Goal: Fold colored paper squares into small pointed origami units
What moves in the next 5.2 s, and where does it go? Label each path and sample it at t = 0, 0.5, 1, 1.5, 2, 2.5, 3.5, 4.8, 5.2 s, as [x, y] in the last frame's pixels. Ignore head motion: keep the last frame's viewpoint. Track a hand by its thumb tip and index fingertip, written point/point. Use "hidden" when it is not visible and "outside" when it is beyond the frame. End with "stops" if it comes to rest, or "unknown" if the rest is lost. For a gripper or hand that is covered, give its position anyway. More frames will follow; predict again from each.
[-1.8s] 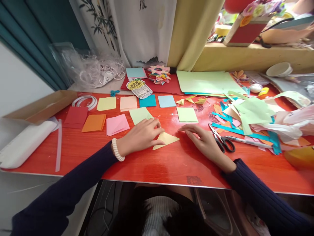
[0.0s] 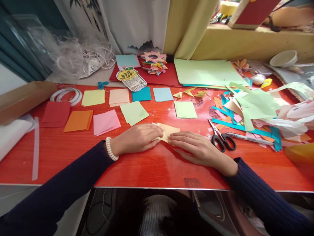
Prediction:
left hand: [159, 142]/[164, 135] [154, 139]/[163, 143] [153, 142]/[169, 144] [154, 143]/[170, 144] [154, 145]/[170, 145] [157, 143]/[170, 141] [156, 144]/[165, 146] [151, 145]/[165, 149] [149, 141]/[165, 145]
right hand: [177, 149]/[169, 143] [174, 139]/[172, 141] [169, 136]/[171, 139] [169, 136]/[171, 138] [172, 137]/[171, 136] [178, 136]/[180, 136] [175, 148]/[170, 148] [171, 138]/[173, 139] [172, 138]/[173, 139]

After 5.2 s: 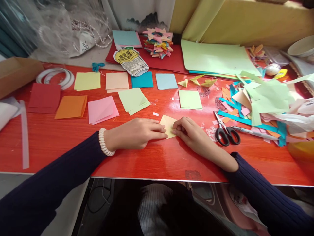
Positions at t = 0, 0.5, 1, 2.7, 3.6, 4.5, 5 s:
yellow origami paper: [168, 127] [172, 128] [170, 135] [168, 135] [166, 136] [165, 131] [163, 131]
right hand: [174, 130]/[176, 131] [182, 122]/[179, 120] [179, 139]/[169, 134] [181, 135]/[171, 126] [177, 139]/[166, 128] [176, 137]/[170, 136] [173, 139]/[168, 139]

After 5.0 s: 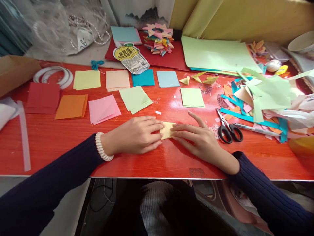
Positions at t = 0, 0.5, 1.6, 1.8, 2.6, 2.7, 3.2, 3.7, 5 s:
yellow origami paper: [167, 130] [167, 130] [170, 130] [170, 130] [170, 127] [170, 126] [167, 125] stops
left hand: [160, 142]/[158, 139] [156, 139]/[160, 139] [157, 141]/[165, 139] [158, 141]/[166, 138] [165, 137]/[167, 133] [165, 135]/[167, 131] [162, 133]/[162, 131] [163, 125]/[162, 126] [167, 121]/[167, 120]
right hand: [177, 137]/[172, 138] [172, 137]/[172, 137] [173, 134]/[176, 123] [173, 134]/[171, 128] [169, 143]/[169, 127] [170, 141]/[169, 128] [173, 138]/[167, 130] [174, 125]/[170, 127] [171, 123]/[172, 123]

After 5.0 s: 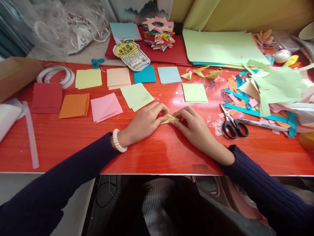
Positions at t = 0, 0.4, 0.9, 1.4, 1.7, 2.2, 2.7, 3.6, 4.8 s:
yellow origami paper: [169, 119] [166, 122] [166, 123] [170, 122] [169, 123] [168, 124] [171, 127] [168, 127] [170, 125]
left hand: [169, 118]/[168, 116] [167, 116]/[168, 118] [164, 117]/[165, 119] [164, 127]/[173, 128] [153, 125]/[170, 130] [152, 125]/[162, 134] [169, 132]/[171, 125] [167, 128]/[169, 128] [167, 133]/[171, 128]
right hand: [173, 120]/[174, 119] [173, 120]/[173, 123] [176, 129]/[172, 124] [178, 128]/[176, 127] [179, 127]/[175, 125] [180, 126]/[174, 122] [174, 128]/[176, 123] [177, 127]/[174, 128] [180, 132]/[171, 125]

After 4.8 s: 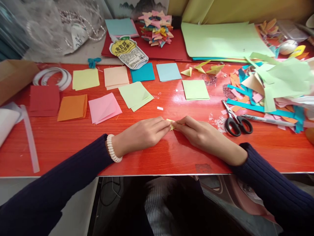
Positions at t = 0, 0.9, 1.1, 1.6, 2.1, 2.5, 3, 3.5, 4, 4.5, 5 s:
yellow origami paper: [171, 125] [174, 124] [174, 123] [173, 124] [173, 123] [172, 124] [171, 125] [171, 124] [177, 123] stops
left hand: [167, 133]/[172, 127] [157, 129]/[177, 127] [157, 130]/[178, 127] [159, 130]/[177, 126] [164, 131]/[177, 124] [162, 133]/[173, 128] [158, 128]/[172, 128] [175, 128]/[172, 120] [183, 128]/[175, 120] [186, 119]/[175, 123] [184, 117]/[174, 126]
right hand: [181, 132]/[172, 124] [182, 123]/[173, 118] [181, 122]/[173, 117] [180, 123]/[173, 122] [182, 123]/[173, 117] [182, 129]/[172, 120] [181, 127]/[172, 120] [180, 124]/[175, 121] [182, 120]/[184, 119] [179, 125]/[178, 124] [180, 123]/[179, 132]

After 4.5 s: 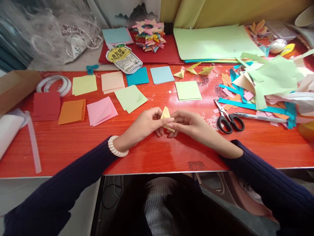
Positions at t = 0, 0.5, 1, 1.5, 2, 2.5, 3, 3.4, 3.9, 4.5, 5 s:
yellow origami paper: [167, 119] [167, 122] [169, 119] [169, 118] [167, 116] [167, 123] [166, 124] [165, 127] [166, 120] [167, 119] [200, 76]
left hand: [175, 118]/[166, 123] [173, 117]/[165, 125] [170, 116]/[169, 104] [172, 125]/[175, 111] [172, 118]/[170, 114] [170, 116]/[168, 120] [170, 117]/[167, 124] [172, 120]/[166, 128] [170, 116]/[164, 124] [169, 117]/[160, 125] [153, 96]/[158, 104]
right hand: [168, 124]/[170, 124] [170, 123]/[170, 131] [170, 123]/[167, 130] [172, 120]/[166, 124] [173, 118]/[166, 112] [169, 122]/[165, 127] [168, 125]/[168, 135] [167, 130]/[166, 137] [169, 125]/[171, 135] [169, 125]/[170, 134] [198, 84]/[195, 93]

